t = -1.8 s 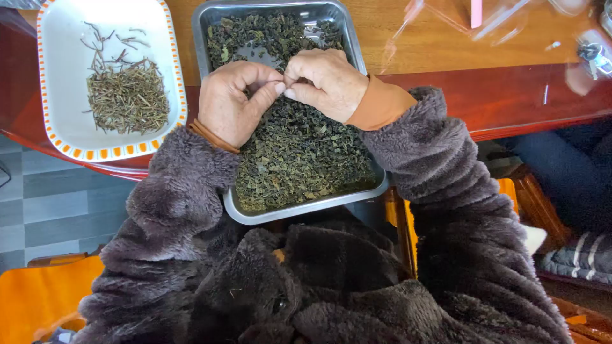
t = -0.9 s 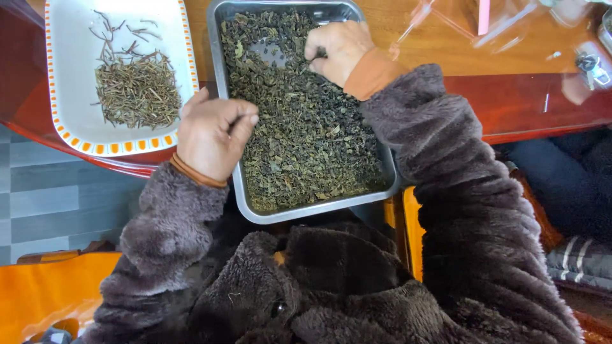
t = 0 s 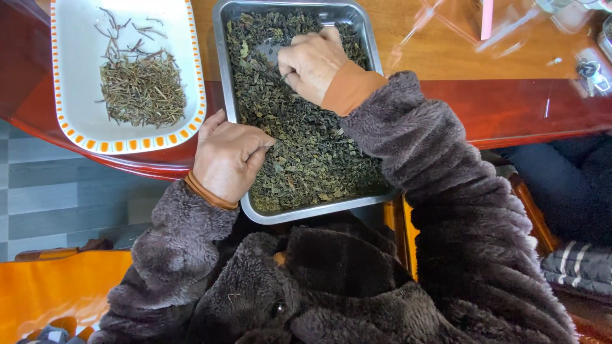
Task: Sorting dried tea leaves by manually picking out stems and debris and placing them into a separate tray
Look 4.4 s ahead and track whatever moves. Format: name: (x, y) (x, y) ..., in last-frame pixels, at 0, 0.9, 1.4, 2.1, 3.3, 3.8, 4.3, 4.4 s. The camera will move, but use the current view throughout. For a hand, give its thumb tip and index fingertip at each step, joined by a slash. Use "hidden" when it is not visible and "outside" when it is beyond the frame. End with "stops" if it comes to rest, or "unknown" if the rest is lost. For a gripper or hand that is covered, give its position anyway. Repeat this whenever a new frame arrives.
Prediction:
left hand: (261, 144)/(272, 146) (254, 147)/(273, 147) (251, 94)/(244, 89) (263, 86)/(251, 93) (267, 83)/(268, 79) (240, 97)/(239, 96) (244, 89)/(243, 97) (249, 82)/(243, 92)
right hand: (291, 77)/(291, 82) (340, 80)/(326, 79) (348, 106)/(345, 103) (348, 110)/(347, 109) (332, 115)/(329, 113) stops

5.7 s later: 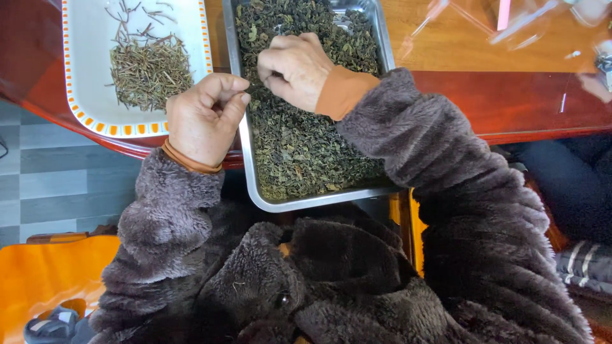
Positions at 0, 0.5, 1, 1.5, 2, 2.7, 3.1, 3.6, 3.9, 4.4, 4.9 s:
left hand: (244, 94)/(244, 83) (246, 93)/(251, 78) (244, 97)/(246, 86) (275, 100)/(274, 89) (289, 114)/(291, 108) (274, 111)/(291, 110) (277, 117)/(276, 117) (276, 99)/(271, 108) (274, 104)/(270, 113) (275, 113)/(274, 119) (274, 114)/(273, 122)
right hand: (269, 80)/(268, 83) (259, 89)/(258, 87) (269, 84)/(271, 89) (299, 86)/(298, 87) (356, 93)/(357, 99) (359, 112)/(358, 115) (356, 112)/(354, 111) (356, 109)/(355, 112) (347, 86)/(345, 95) (257, 67)/(247, 29) (304, 71)/(297, 64)

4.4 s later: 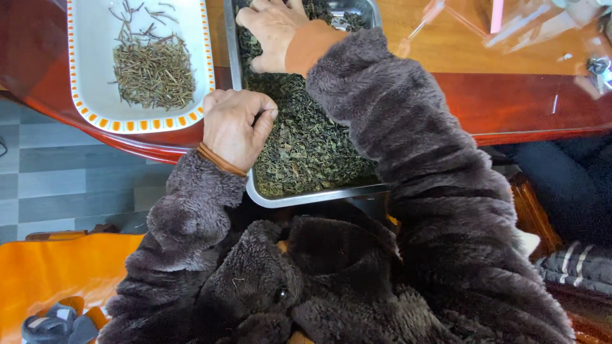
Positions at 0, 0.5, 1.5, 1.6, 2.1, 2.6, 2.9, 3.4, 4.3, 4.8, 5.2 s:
thin tea stem: hidden hidden hidden hidden hidden hidden hidden hidden (290, 49) (302, 93) (243, 82)
left hand: (272, 110)/(272, 116) (272, 110)/(270, 119) (270, 134)/(268, 139) (270, 134)/(269, 139) (272, 137)/(271, 140) (272, 138)/(270, 140) (271, 138)/(270, 141) (272, 139)/(272, 142) (275, 127)/(277, 129) (297, 93)/(293, 97) (238, 78)/(236, 78)
right hand: (256, 66)/(246, 29) (301, 70)/(295, 63) (286, 66)/(287, 70) (267, 63)/(254, 69) (265, 51)/(238, 56) (258, 34)/(262, 42) (260, 44)/(257, 45) (263, 34)/(269, 46) (295, 45)/(295, 48) (309, 92)/(309, 92) (359, 76)/(356, 82)

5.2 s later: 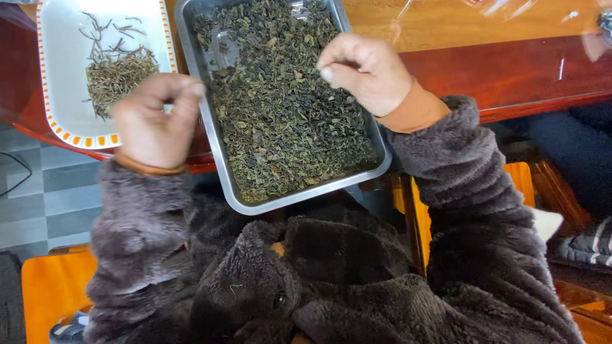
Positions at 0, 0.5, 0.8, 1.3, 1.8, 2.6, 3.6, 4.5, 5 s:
left hand: (198, 84)/(198, 84) (161, 97)/(159, 87) (241, 143)/(241, 143) (242, 146)/(243, 146) (245, 146)/(248, 148) (246, 149)/(247, 151) (241, 161)/(244, 160) (241, 163)/(245, 163) (238, 141)/(244, 139)
right hand: (322, 66)/(322, 73) (346, 72)/(337, 76) (338, 79)/(314, 85) (289, 71)/(279, 77) (284, 73)/(281, 74) (295, 49)/(264, 43) (235, 107)/(240, 112) (249, 95)/(255, 100) (288, 97)/(286, 100)

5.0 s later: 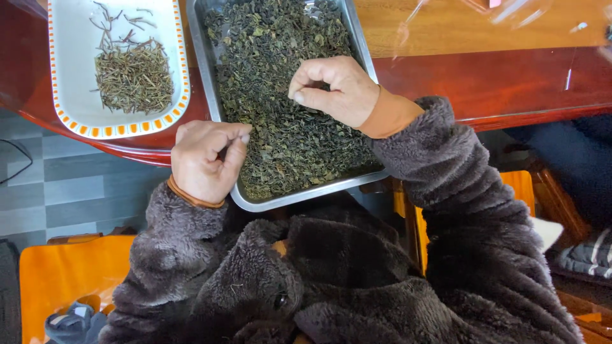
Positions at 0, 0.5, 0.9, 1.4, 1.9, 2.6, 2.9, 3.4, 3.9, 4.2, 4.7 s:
left hand: (243, 136)/(249, 134) (267, 99)/(285, 98) (227, 58)/(245, 45) (245, 142)/(259, 143) (243, 144)/(258, 146) (242, 145)/(261, 145) (250, 147)/(270, 140) (252, 146)/(271, 147) (247, 151)/(270, 152) (254, 153)/(268, 152) (252, 155)/(272, 155)
right hand: (295, 94)/(292, 97) (346, 92)/(345, 90) (351, 97)/(351, 98) (312, 97)/(307, 101) (302, 58)/(278, 46) (316, 74)/(301, 90) (296, 82)/(292, 89) (266, 86)/(267, 89) (266, 84)/(253, 79) (270, 114)/(262, 130) (269, 96)/(247, 97)

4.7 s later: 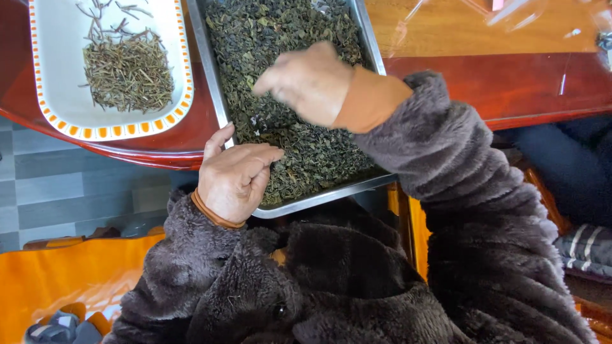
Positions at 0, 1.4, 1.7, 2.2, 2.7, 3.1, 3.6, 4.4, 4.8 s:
left hand: (260, 159)/(282, 158) (264, 157)/(278, 158) (260, 160)/(280, 159) (217, 86)/(230, 107) (245, 106)/(249, 102) (245, 98)/(245, 99) (269, 83)/(270, 90) (257, 80)/(267, 79) (253, 105)/(258, 92)
right hand: (277, 96)/(252, 96) (306, 124)/(296, 135) (307, 88)/(264, 76) (351, 112)/(340, 104) (347, 117)/(342, 111) (348, 118)/(341, 112) (362, 108)/(352, 98) (362, 108)/(355, 86) (388, 106)/(365, 120)

